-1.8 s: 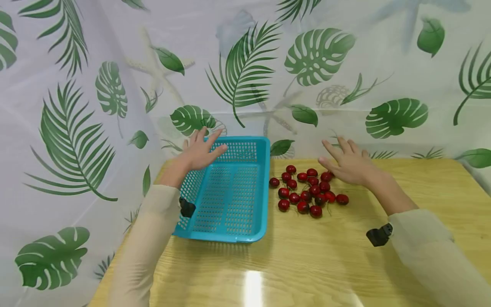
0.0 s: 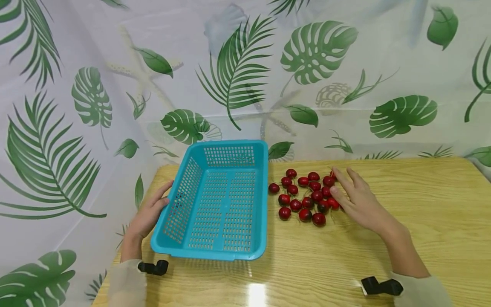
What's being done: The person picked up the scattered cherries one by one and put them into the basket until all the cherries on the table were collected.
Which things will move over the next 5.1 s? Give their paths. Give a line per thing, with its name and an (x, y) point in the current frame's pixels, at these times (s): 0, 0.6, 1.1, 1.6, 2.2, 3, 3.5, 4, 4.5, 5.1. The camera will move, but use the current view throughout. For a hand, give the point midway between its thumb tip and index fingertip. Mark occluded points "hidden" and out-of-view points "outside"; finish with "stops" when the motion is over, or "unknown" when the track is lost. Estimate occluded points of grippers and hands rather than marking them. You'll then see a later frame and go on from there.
bright red cherry: (334, 203) (334, 203) (334, 203) (334, 203) (334, 203) (334, 203) (335, 206) (332, 200) (307, 195) (253, 225)
right hand: (333, 176) (334, 177) (335, 177) (340, 190) (348, 195) (337, 208) (345, 214) (344, 204) (326, 201) (277, 220)

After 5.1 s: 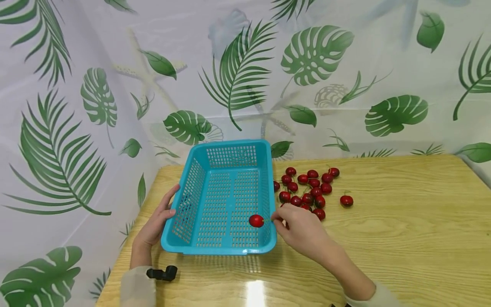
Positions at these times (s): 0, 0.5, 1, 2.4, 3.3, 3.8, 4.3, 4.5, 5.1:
bright red cherry: (256, 221) (248, 230) (254, 236) (257, 240) stops
right hand: (280, 216) (267, 219) (268, 221) (268, 221) (273, 212) (307, 188) (334, 185) (334, 184) (340, 182)

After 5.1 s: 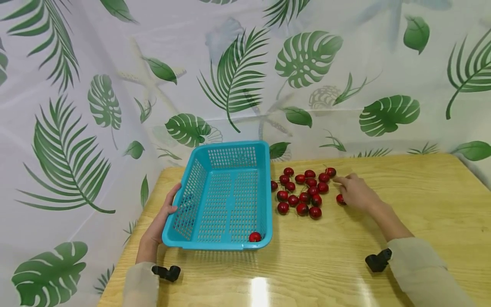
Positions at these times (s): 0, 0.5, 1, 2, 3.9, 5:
red cherry: (341, 200) (340, 200) (343, 204) (338, 203) (247, 203) (240, 228)
right hand: (336, 182) (335, 187) (341, 190) (348, 194) (264, 193) (258, 211)

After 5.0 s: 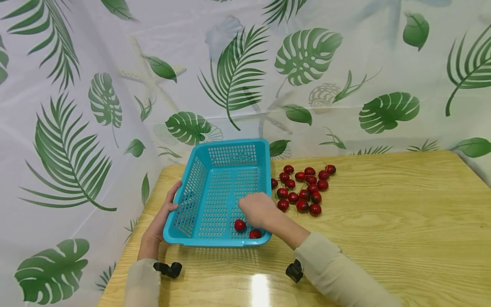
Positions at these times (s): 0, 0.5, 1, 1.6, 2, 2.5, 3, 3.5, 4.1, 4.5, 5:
right hand: (258, 208) (259, 209) (258, 209) (257, 210) (256, 183) (312, 175) (326, 181) (332, 186) (335, 196) (335, 201) (335, 204)

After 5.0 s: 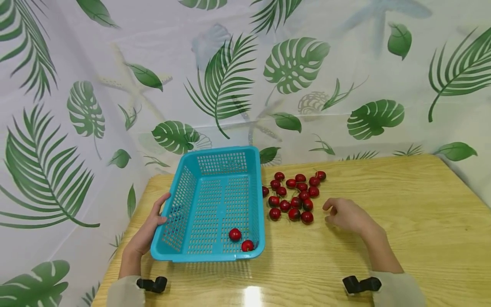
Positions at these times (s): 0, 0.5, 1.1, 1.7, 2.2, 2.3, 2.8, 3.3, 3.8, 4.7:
red cherry: (321, 176) (321, 176) (321, 176) hidden hidden hidden hidden (325, 181) (331, 178) (296, 170)
right hand: (326, 210) (321, 203) (326, 176) (317, 168) (314, 169) (313, 170) (319, 170) (323, 172) (328, 168) (306, 166)

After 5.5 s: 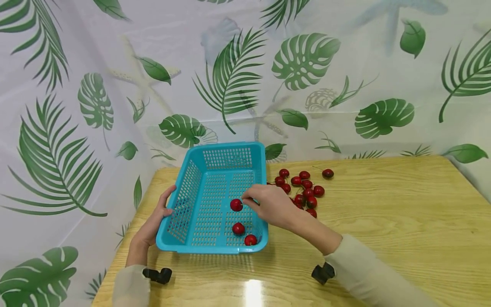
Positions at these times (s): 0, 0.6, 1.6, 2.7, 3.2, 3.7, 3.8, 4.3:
red cherry: (236, 205) (236, 213) (231, 217) hidden hidden (252, 211) stops
right hand: (252, 197) (249, 204) (251, 209) (247, 208) (243, 192) (277, 173) (285, 172) (319, 166)

